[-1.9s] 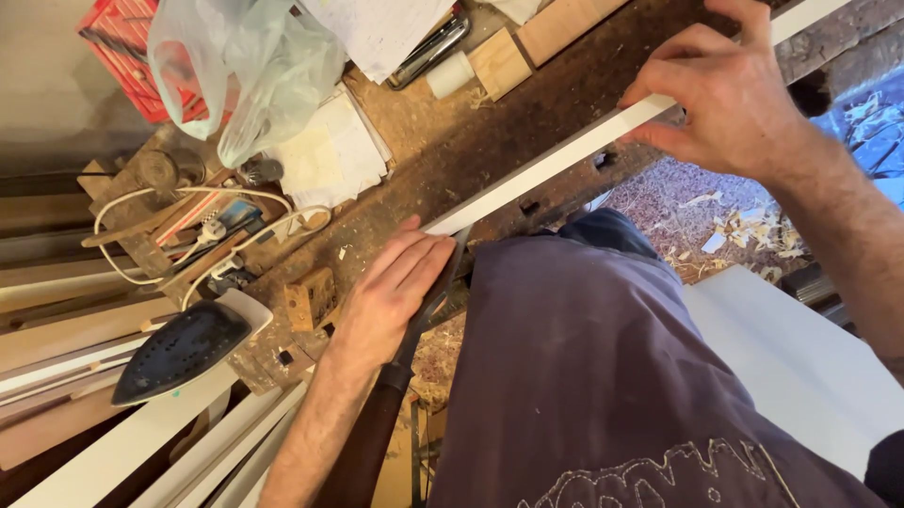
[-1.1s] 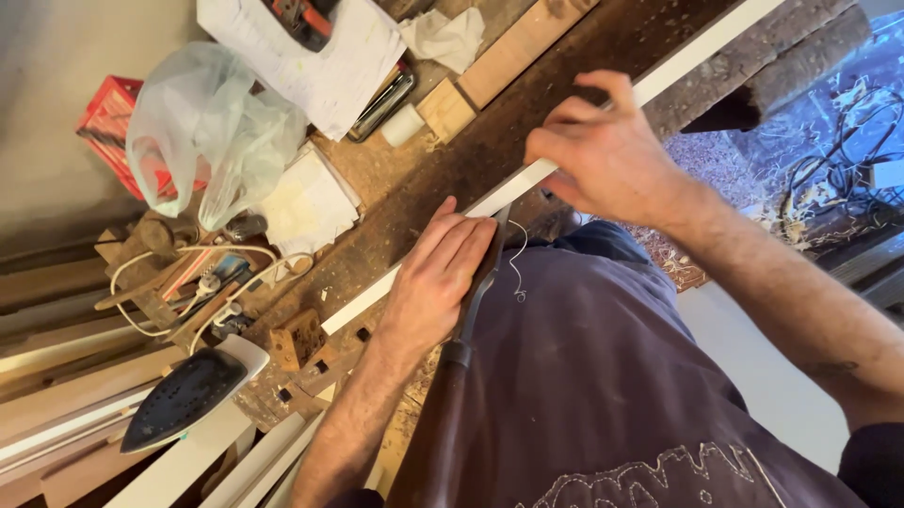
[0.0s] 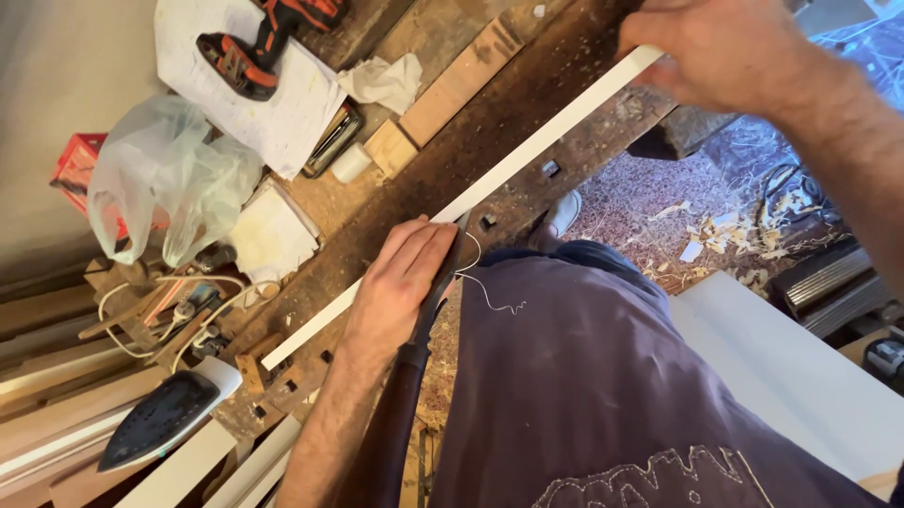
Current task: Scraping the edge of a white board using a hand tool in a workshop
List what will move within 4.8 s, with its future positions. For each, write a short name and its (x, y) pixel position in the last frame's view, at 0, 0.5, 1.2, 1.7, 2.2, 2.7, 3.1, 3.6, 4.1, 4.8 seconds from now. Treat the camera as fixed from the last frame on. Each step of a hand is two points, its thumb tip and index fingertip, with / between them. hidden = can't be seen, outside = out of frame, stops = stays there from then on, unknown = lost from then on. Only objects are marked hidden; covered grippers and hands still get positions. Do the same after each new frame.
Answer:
large chisel with dark wooden handle: (412, 356) (540, 275) (630, 204) (834, 66) outside outside outside outside outside hidden
left hand: (460, 271)/(454, 228) (582, 182)/(582, 144) (670, 105)/(673, 61) outside outside outside outside outside outside outside
right hand: (644, 79)/(635, 51) (646, 86)/(633, 54) outside outside outside outside outside outside outside outside

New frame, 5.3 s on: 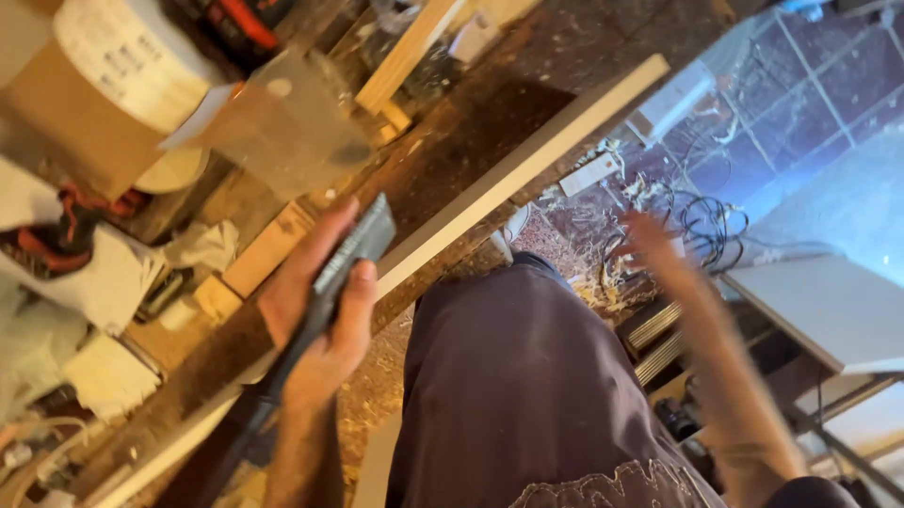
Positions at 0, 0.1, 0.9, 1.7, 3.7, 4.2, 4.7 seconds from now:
long white board: (417, 251) (417, 251) (417, 251) (417, 251) (382, 432) outside outside
large chisel with dark wooden handle: (257, 404) (137, 447) (374, 180) (371, 212) hidden hidden hidden
left hand: (364, 267)/(349, 211) (271, 285)/(271, 229) (345, 229)/(340, 214) (359, 248)/(341, 229) outside (519, 474)/(524, 482) (564, 472)/(566, 466)
right hand: (643, 228)/(633, 215) (504, 255)/(511, 229) (489, 283)/(506, 274) (672, 309)/(681, 304) unknown

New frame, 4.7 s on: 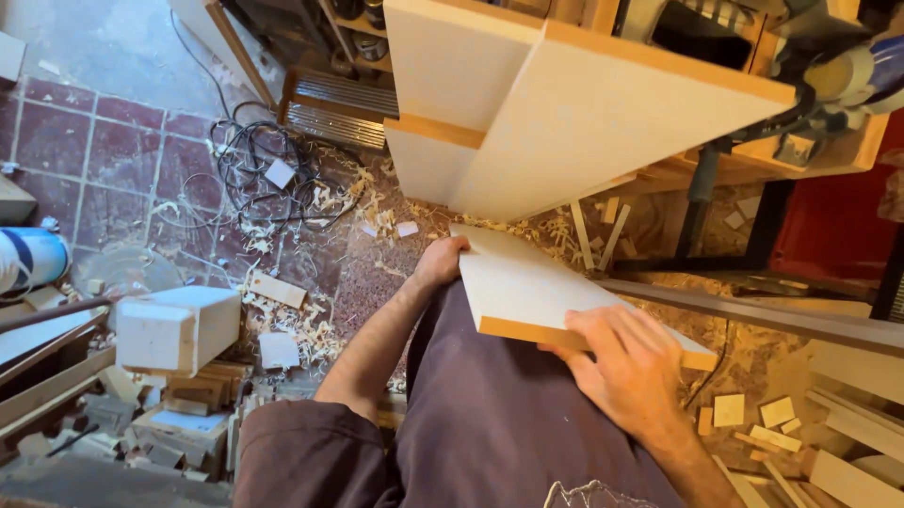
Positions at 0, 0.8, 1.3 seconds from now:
long white board: (544, 289) (524, 257) (526, 230)
left hand: (468, 261)/(467, 255) (466, 218)/(469, 215) (475, 218)/(462, 204)
right hand: (539, 346)/(570, 325) (532, 234)/(546, 221) (541, 206)/(560, 188)

